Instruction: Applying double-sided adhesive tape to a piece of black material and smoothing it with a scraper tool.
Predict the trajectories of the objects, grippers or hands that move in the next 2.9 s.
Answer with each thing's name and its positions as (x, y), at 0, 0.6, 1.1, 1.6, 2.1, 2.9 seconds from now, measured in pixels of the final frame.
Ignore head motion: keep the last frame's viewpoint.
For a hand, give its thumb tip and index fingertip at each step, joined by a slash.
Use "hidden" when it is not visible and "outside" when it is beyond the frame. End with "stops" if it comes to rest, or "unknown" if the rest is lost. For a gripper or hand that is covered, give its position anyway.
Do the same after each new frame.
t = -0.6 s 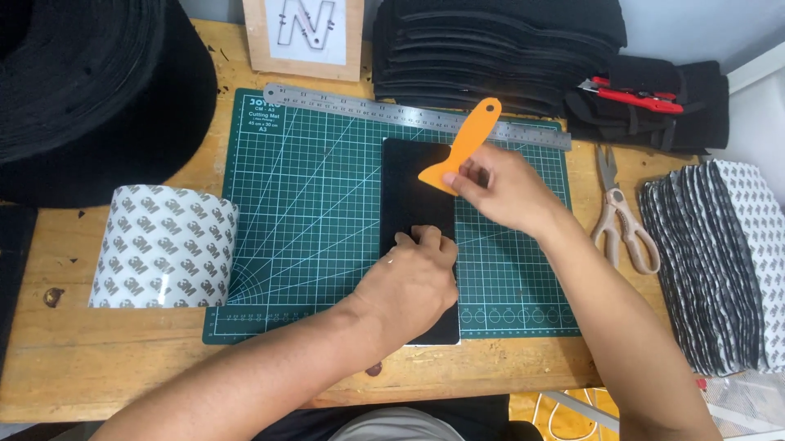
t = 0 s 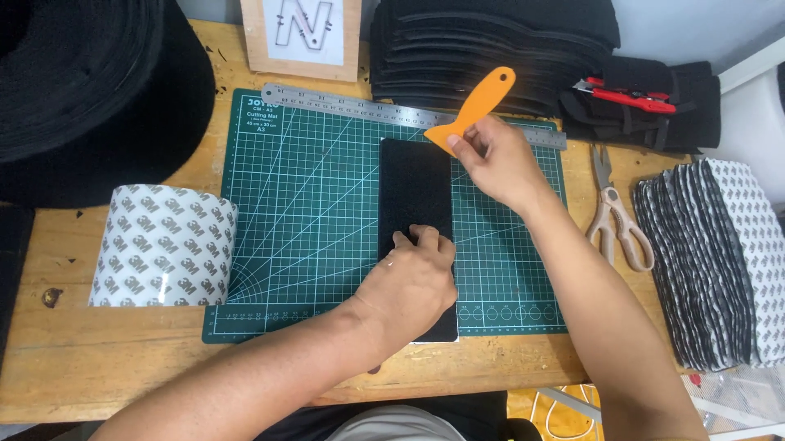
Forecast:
orange plastic scraper: (472, 109) (423, 135) (426, 103) (405, 134) (402, 105) (456, 151)
right hand: (455, 137)/(458, 145) (416, 166)/(424, 170) (415, 138)/(422, 147) (400, 166)/(408, 173) (397, 135)/(403, 143) (446, 181)/(447, 184)

